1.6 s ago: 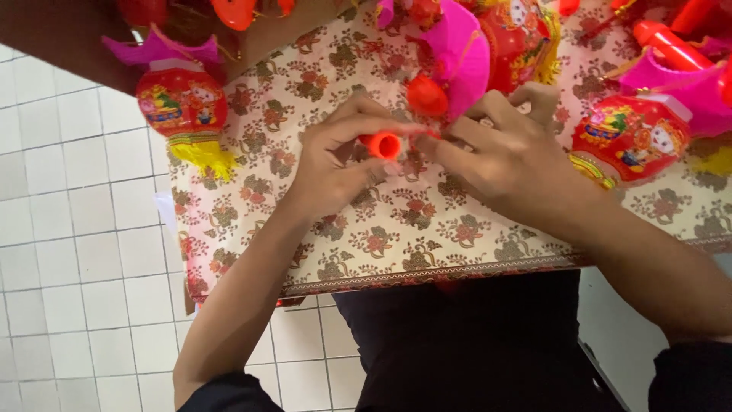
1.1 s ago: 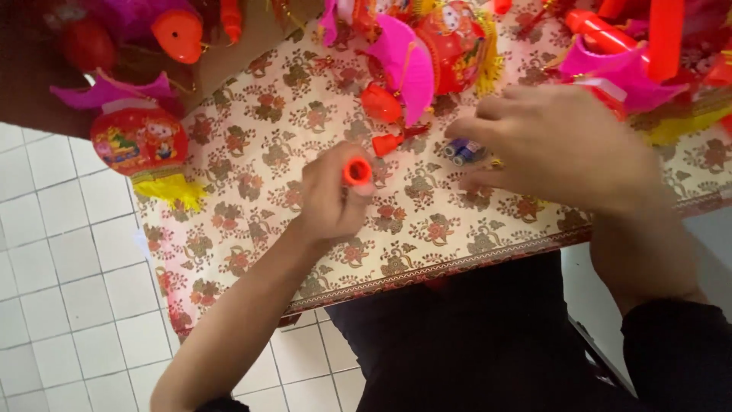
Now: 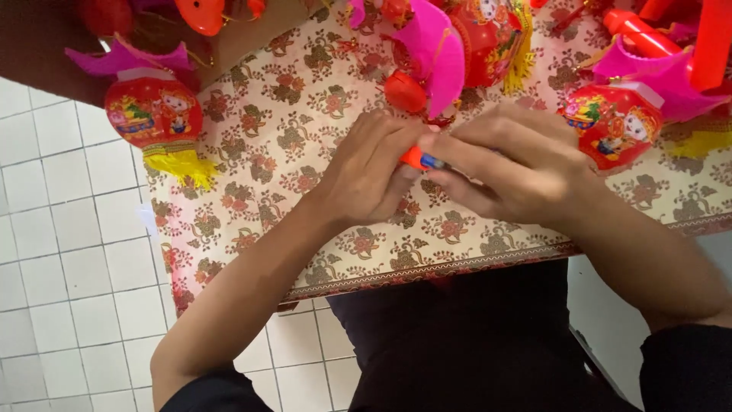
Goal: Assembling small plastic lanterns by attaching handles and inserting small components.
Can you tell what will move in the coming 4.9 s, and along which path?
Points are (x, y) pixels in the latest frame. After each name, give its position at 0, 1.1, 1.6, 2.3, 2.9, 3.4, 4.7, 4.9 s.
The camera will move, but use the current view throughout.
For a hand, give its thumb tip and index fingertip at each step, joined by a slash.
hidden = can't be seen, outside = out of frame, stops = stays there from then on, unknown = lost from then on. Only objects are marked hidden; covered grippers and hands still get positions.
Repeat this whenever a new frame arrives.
red plastic handle tube: (412, 158) (386, 145) (397, 145) (384, 141) (379, 165) (381, 138) (387, 153) (370, 139)
small red handle cap: hidden (417, 136) (420, 145) (419, 135) (414, 151) (421, 134) (423, 155) (418, 140)
left hand: (417, 168)/(429, 136) (405, 160)/(398, 130) (415, 166)/(409, 122) (398, 153)/(403, 124) (389, 145)/(376, 191) (403, 158)/(380, 126) (367, 131)/(412, 131) (412, 150)/(398, 105)
right hand: (428, 166)/(428, 142) (422, 143)/(432, 125) (408, 147)/(412, 133) (417, 134)/(416, 118) (417, 144)/(418, 156) (424, 121)/(429, 131) (440, 132)/(433, 142) (424, 140)/(429, 127)

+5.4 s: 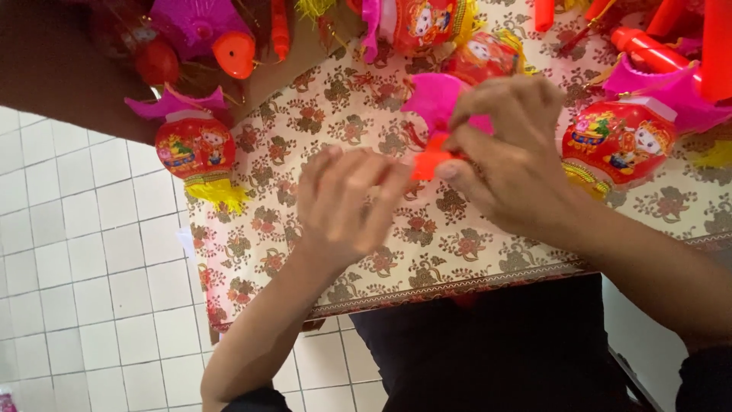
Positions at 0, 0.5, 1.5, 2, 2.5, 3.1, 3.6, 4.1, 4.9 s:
red plastic handle tube: (409, 169) (353, 148) (343, 157) (342, 148) (358, 137) (340, 140) (342, 162) (333, 153) (262, 128)
small red handle cap: (430, 165) (360, 128) (336, 122) (333, 98) (359, 81) (332, 95) (332, 121) (325, 107) (249, 96)
red lantern with pink roof: (471, 76) (443, 119) (454, 134) (445, 123) (546, 83) (541, 92) (493, 102) (493, 104) (485, 106)
left hand: (402, 154)/(397, 153) (355, 154)/(355, 122) (330, 162)/(374, 156) (334, 159)/(371, 118) (357, 135)/(375, 115) (331, 133)/(370, 131) (335, 177)/(376, 135) (327, 168)/(362, 142) (288, 139)/(265, 101)
right hand: (445, 149)/(452, 149) (431, 167)/(451, 63) (484, 153)/(478, 87) (440, 162)/(463, 73) (462, 115)/(605, 63) (460, 135)/(615, 57) (563, 72)/(504, 42) (549, 92)/(512, 48) (464, 152)/(538, 77)

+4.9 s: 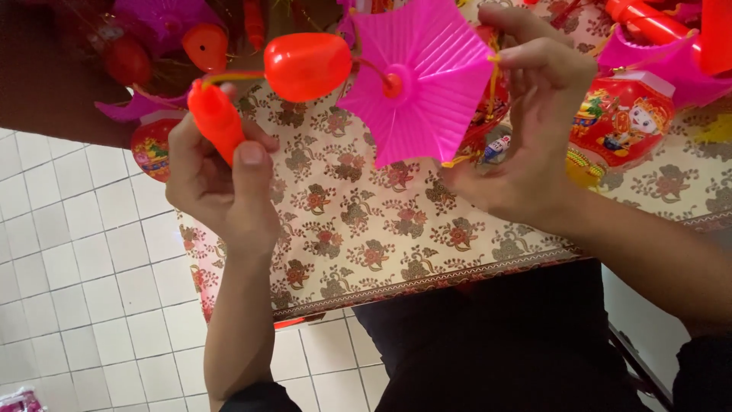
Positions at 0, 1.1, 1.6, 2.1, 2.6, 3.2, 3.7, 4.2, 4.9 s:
red plastic handle tube: (224, 132) (306, 119) (350, 124) (385, 171) (390, 174) (380, 146) (382, 159) (386, 174) (370, 211)
small red handle cap: (206, 98) (316, 79) (365, 99) (412, 153) (411, 167) (421, 128) (425, 141) (412, 153) (407, 176)
red lantern with pink roof: (457, 97) (439, 83) (438, 81) (433, 72) stops
left hand: (251, 143)/(227, 102) (313, 127)/(320, 95) (343, 138)/(359, 122) (405, 189)/(386, 152) (396, 187)/(386, 189) (388, 149)/(373, 123) (408, 208)/(383, 140) (376, 156)/(398, 141) (364, 199)/(400, 208)
right hand: (445, 143)/(514, 61) (432, 100)/(468, 2) (424, 122)/(450, 31) (396, 174)/(386, 133) (397, 134)/(418, 150) (409, 136)/(427, 108) (426, 138)/(425, 121) (400, 142)/(424, 145) (422, 170)/(449, 197)

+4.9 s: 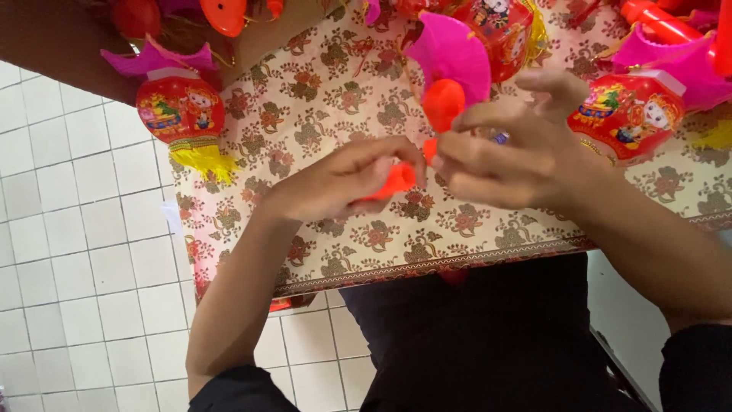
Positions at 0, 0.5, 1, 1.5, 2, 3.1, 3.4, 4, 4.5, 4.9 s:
red plastic handle tube: (391, 183) (356, 117) (366, 131) (397, 152) (399, 158) (390, 155) (391, 152) (412, 150) (394, 146) (390, 144)
small red handle cap: (431, 150) (415, 149) (415, 149) (415, 149) hidden (426, 147) (433, 143) (431, 145) (435, 143) (438, 130)
blue and white battery: (499, 137) (502, 140) (504, 142) (449, 154) (439, 155) (407, 149) (412, 147) hidden hidden hidden
left hand: (390, 167)/(419, 184) (369, 130)/(384, 122) (394, 132)/(386, 138) (423, 162)/(417, 135) (425, 172)/(402, 162) (394, 166)/(399, 162) (399, 163)/(399, 162) (398, 158)/(411, 129) (432, 161)/(415, 126) (422, 169)/(386, 125)
right hand: (446, 146)/(470, 176) (440, 119)/(430, 134) (492, 159)/(506, 138) (459, 152)/(481, 156) (448, 167)/(485, 171) (416, 166)/(421, 125) (422, 165)/(436, 136) (426, 156)/(432, 140) (421, 162)/(438, 137) (426, 148)/(440, 124)

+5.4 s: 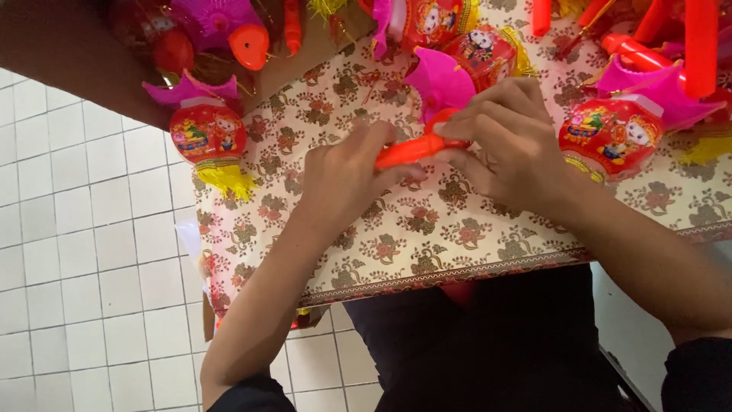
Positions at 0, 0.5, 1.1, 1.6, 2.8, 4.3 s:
red plastic handle tube: (400, 153) (398, 152) (398, 158) (405, 159) (476, 148) (391, 109)
small red handle cap: (441, 141) (436, 144) (433, 151) (435, 157) hidden (380, 46)
red lantern with pink roof: (469, 66) (469, 66) (469, 66) (469, 66) (485, 88) (518, 70)
left hand: (428, 179)/(391, 145) (415, 158)/(380, 151) (423, 177)/(398, 154) (418, 166)/(412, 151) (502, 159)/(481, 109) (377, 75)/(395, 55)
right hand: (427, 154)/(442, 131) (425, 153)/(440, 136) (423, 158)/(438, 147) (423, 162)/(434, 152) (505, 126)/(504, 126) (575, 43)/(567, 9)

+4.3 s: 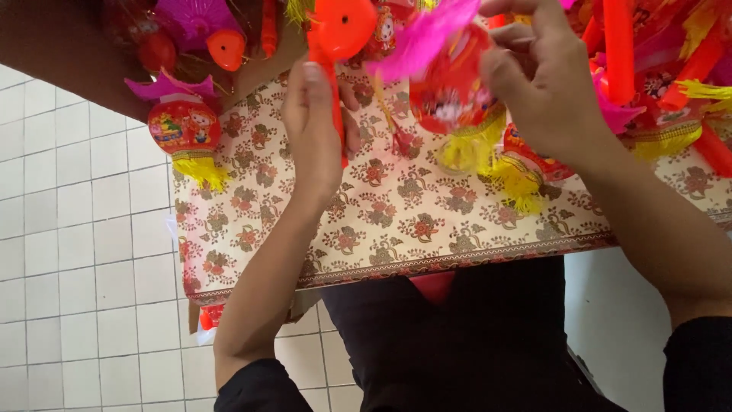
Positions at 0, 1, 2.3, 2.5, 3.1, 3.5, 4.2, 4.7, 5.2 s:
red plastic handle tube: (332, 103) (346, 107) (348, 113) (323, 83) (372, 103) (381, 111) (411, 123) (411, 115) (407, 124)
small red handle cap: (319, 46) (342, 62) hidden hidden (397, 89) (418, 107) (435, 116) (441, 110) (436, 116)
red lantern with pink roof: (450, 71) (455, 77) (448, 79) (462, 60) (457, 86) (465, 58) stops
left hand: (312, 70)/(337, 55) (337, 88)/(377, 77) (336, 88)/(364, 89) (337, 76)/(347, 65) (394, 106)/(373, 82) (394, 98)/(399, 94) (426, 140)/(412, 107) (419, 131)/(399, 98) (427, 135)/(402, 108)
right hand: (491, 47)/(484, 18) (524, 48)/(498, 19) (501, 60)/(490, 14) (471, 73)/(497, 0) (458, 111)/(456, 54) (428, 120)/(425, 88) (441, 80)/(445, 100) (438, 84)/(446, 94) (439, 91)/(440, 101)

